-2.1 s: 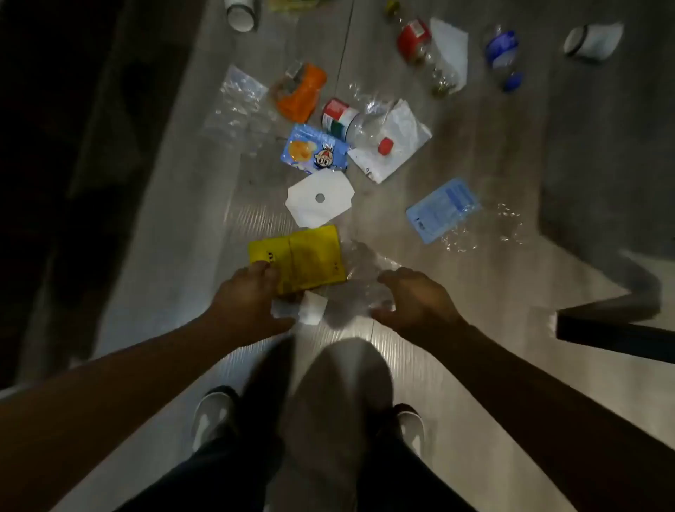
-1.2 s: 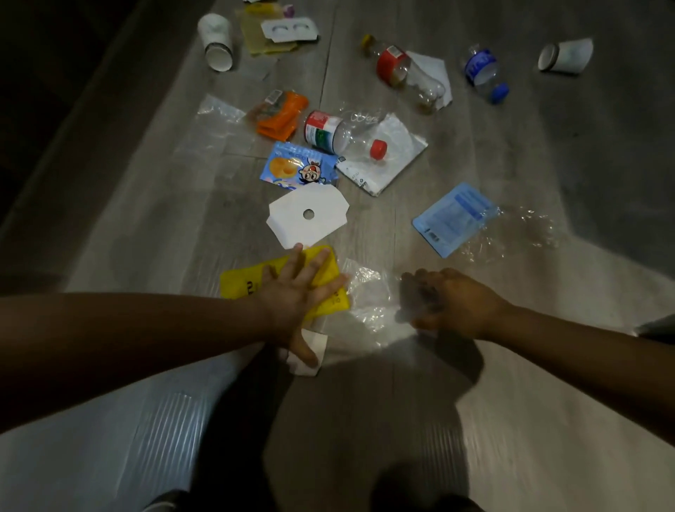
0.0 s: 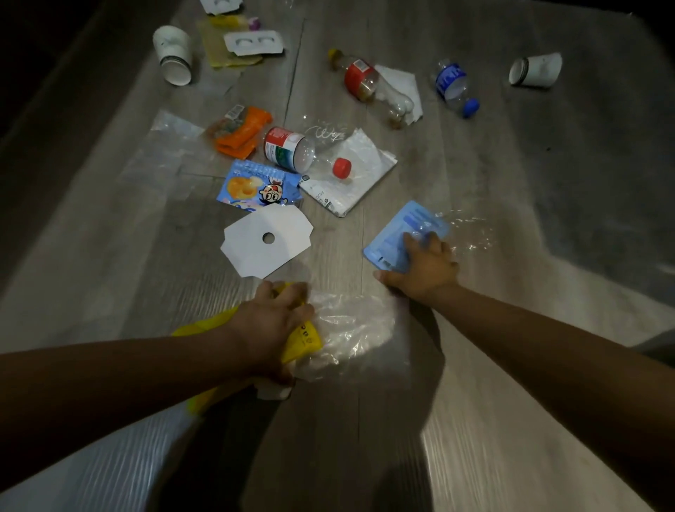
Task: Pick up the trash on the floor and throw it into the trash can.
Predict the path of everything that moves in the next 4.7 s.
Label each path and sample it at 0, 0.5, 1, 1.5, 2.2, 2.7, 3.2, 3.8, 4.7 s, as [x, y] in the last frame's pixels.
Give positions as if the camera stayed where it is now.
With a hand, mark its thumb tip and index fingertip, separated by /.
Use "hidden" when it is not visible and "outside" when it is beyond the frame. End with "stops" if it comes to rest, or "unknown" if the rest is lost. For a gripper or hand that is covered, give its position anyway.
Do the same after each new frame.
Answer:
yellow plastic wrapper: [248, 348] [194, 364] [166, 350] [151, 430] [121, 466] [151, 435] [165, 421] [171, 392] hidden
clear zip bag: [350, 336] [292, 346] [275, 346] [251, 357] [258, 439] [254, 381] [259, 366] [254, 322] hidden
white card with a hole: [268, 239] [268, 239] [266, 246] [309, 239] [352, 268] [351, 269] [363, 280] [358, 275] hidden
light blue flat packet: [404, 236] [382, 230] [389, 229] [389, 229] [383, 227] [387, 231] [381, 233] [370, 228] hidden
left hand: [293, 384]/[314, 309] [257, 412]/[273, 319] [251, 377]/[259, 300] [246, 372]/[235, 331] [241, 415]/[256, 370] [256, 370]/[238, 370] [252, 355]/[226, 351] [252, 329]/[230, 326] unknown
right hand: [379, 275]/[407, 233] [313, 263]/[330, 219] [277, 270]/[271, 206] [312, 234]/[331, 228] [346, 273]/[389, 205] [338, 275]/[361, 241] [351, 289]/[392, 216] [349, 271]/[364, 232] unknown

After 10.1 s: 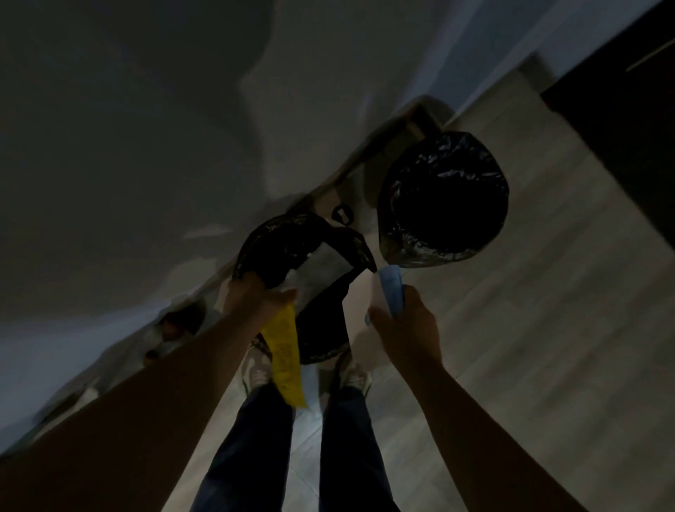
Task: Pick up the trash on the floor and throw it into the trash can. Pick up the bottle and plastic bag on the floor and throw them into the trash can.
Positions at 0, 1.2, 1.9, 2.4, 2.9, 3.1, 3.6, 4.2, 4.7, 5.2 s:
yellow plastic wrapper: [284, 354] [317, 280] [317, 280] [317, 280] hidden hidden hidden hidden hidden hidden
white card with a hole: [365, 317] [277, 277] hidden hidden hidden hidden hidden hidden hidden hidden
light blue flat packet: [391, 289] [291, 285] [291, 285] [291, 285] hidden hidden hidden hidden hidden hidden
left hand: [298, 290]/[262, 271] [241, 311]/[240, 309] [96, 450]/[105, 402] unknown
right hand: [373, 309]/[387, 295] [324, 307]/[342, 283] [302, 402]/[299, 314] unknown

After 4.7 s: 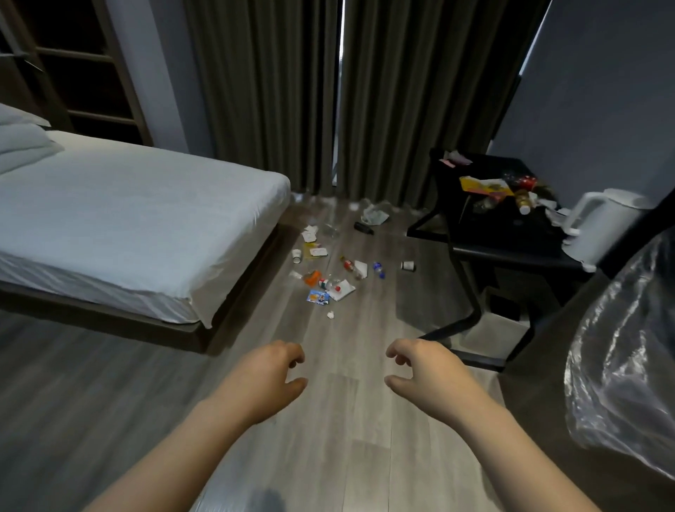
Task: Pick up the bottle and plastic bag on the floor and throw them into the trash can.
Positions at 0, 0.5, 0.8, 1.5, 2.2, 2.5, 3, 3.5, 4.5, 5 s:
clear water bottle with red cap: [330, 286] [330, 286] [330, 286] [330, 286] [330, 286] [330, 286] [330, 286] [330, 286] [318, 279] [309, 276]
left hand: [311, 374]/[309, 355] [289, 272]/[289, 264] [296, 231]/[295, 227] [298, 195]/[297, 195] [307, 189]/[308, 189] [322, 198]/[322, 198] [327, 237]/[328, 235] [327, 278]/[330, 271] [316, 282]/[314, 275] [309, 279]/[306, 273]
right hand: [383, 372]/[382, 347] [337, 276]/[339, 266] [340, 237]/[341, 230] [332, 204]/[333, 203] [336, 198]/[339, 198] [350, 203]/[352, 203] [349, 241]/[351, 241] [343, 278]/[344, 276] [335, 288]/[347, 281] [325, 280]/[341, 276]

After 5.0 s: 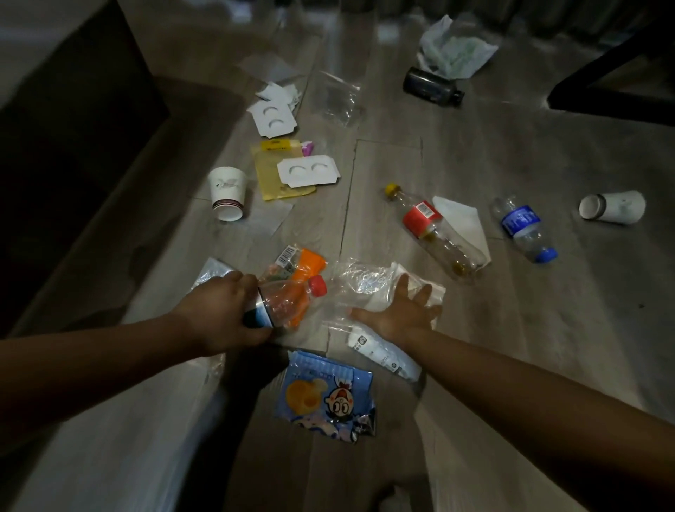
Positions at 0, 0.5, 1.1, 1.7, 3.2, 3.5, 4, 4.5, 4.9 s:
clear water bottle with red cap: [277, 302] [284, 303] [338, 202] hidden hidden hidden hidden hidden hidden
white and clear printed plastic bag: [390, 317] [373, 305] [453, 227] hidden hidden hidden hidden hidden hidden
left hand: [276, 329]/[259, 290] [281, 330]/[264, 292] [345, 223]/[319, 205] unknown
right hand: [346, 308]/[405, 272] [359, 312]/[382, 269] [457, 226]/[454, 205] unknown

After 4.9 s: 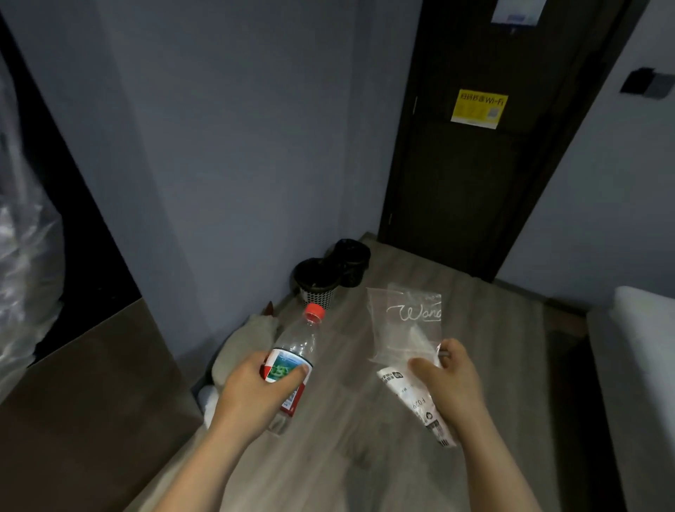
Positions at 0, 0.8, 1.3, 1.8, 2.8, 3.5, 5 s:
clear water bottle with red cap: [290, 366] [294, 236] [313, 211] [322, 195] [327, 190] [352, 220] [343, 232]
white and clear printed plastic bag: [409, 357] [371, 236] [376, 206] [378, 190] [372, 189] [383, 214] [320, 253]
left hand: [305, 367]/[288, 370] [302, 240]/[294, 242] [319, 214]/[312, 215] [325, 198]/[320, 200] [332, 191]/[323, 195] [356, 220]/[349, 226] [304, 253]/[302, 255]
right hand: [414, 357]/[425, 351] [375, 234]/[378, 234] [379, 205]/[381, 203] [380, 188]/[383, 184] [373, 188]/[377, 185] [383, 213]/[385, 211] [327, 254]/[328, 254]

